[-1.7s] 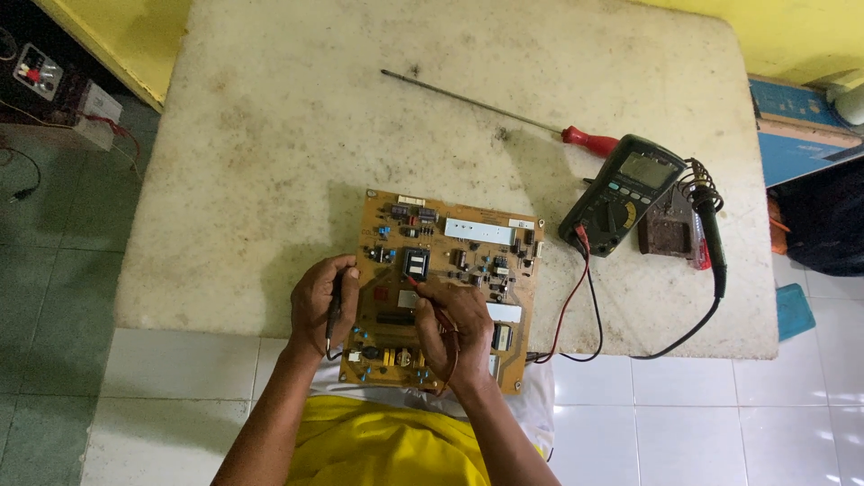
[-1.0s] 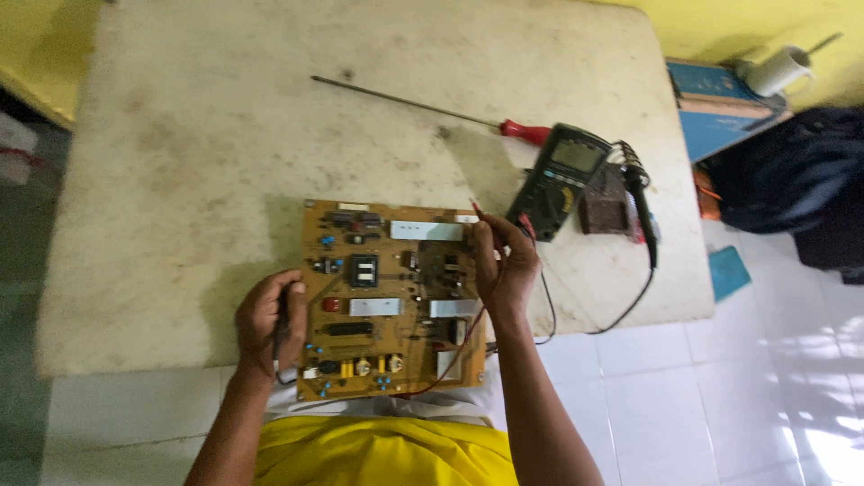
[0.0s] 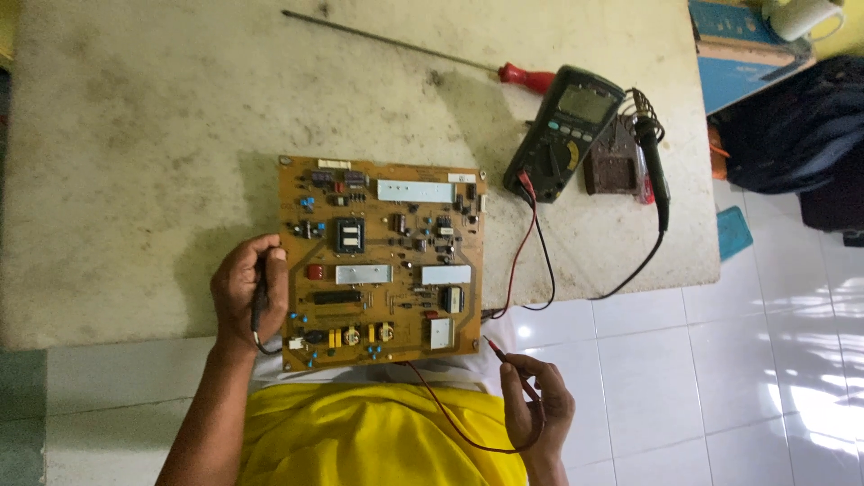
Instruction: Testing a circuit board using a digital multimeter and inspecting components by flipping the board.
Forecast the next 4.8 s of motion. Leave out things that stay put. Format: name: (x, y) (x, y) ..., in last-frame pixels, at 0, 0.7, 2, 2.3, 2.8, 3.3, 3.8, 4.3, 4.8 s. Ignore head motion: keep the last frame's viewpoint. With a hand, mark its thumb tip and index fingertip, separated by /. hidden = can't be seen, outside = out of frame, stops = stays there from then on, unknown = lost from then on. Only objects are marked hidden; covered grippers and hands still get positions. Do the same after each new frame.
green and tan circuit board: (383, 262) (384, 262) (399, 308) (416, 257) (387, 239) (381, 252) (355, 283) (347, 290) (397, 253)
black multimeter probe: (259, 297) (262, 298) (185, 363) (191, 335) (265, 281) (150, 306) (80, 275) (71, 328) (206, 242)
red multimeter probe: (510, 367) (503, 349) (568, 296) (597, 255) (517, 249) (503, 273) (492, 272) (482, 270) (526, 284)
left hand: (276, 252)/(276, 241) (280, 253)/(278, 241) (258, 330)/(259, 313) (242, 281)/(241, 264) (272, 250)/(283, 243) (170, 276)/(171, 281) (18, 243)/(95, 238) (15, 330)/(88, 292) (155, 231)/(228, 228)
right hand: (508, 367)/(507, 360) (495, 347)/(498, 340) (542, 291)/(538, 270) (569, 262)/(580, 272) (512, 266)/(501, 245) (484, 273)/(487, 261) (476, 269)/(474, 261) (453, 272)/(463, 268) (500, 267)/(510, 275)

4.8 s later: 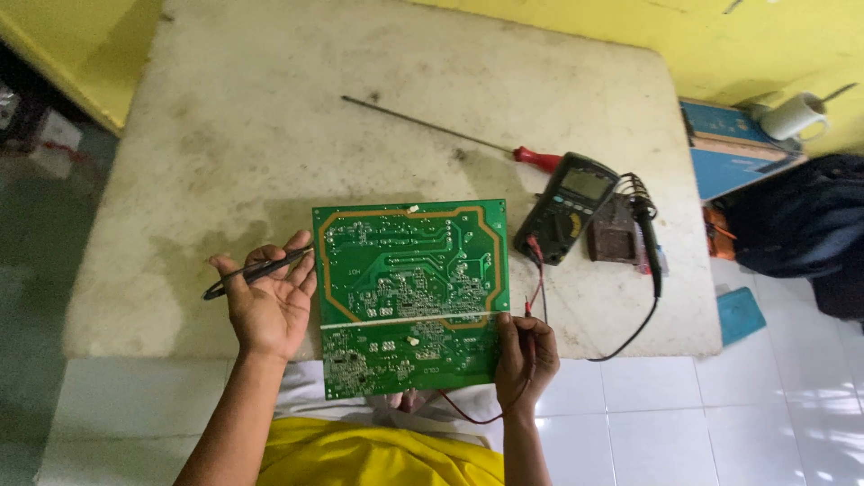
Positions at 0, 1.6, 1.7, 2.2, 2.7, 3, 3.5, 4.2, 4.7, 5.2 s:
green and tan circuit board: (413, 298) (417, 279) stops
black multimeter probe: (252, 273) hidden (40, 441) (288, 354) (381, 314) (383, 311) (371, 304) (366, 285) stops
red multimeter probe: (529, 337) (532, 294) (526, 300) (516, 332) (454, 323) (448, 322) (439, 315) (441, 305) stops
left hand: (214, 260)/(273, 262) (51, 479)/outside (71, 471)/(90, 482) (308, 352)/(320, 314) (402, 312)/(388, 307) (410, 307)/(401, 301) (393, 298)/(383, 294) (390, 279)/(378, 279) stops
right hand: (506, 319)/(514, 327) (505, 302)/(518, 296) (501, 307)/(508, 298) (511, 338)/(504, 313) (441, 318)/(451, 315) (438, 318)/(447, 317) (426, 315)/(435, 306) (433, 301)/(431, 291) (428, 304)/(429, 297) (425, 304)/(427, 298)

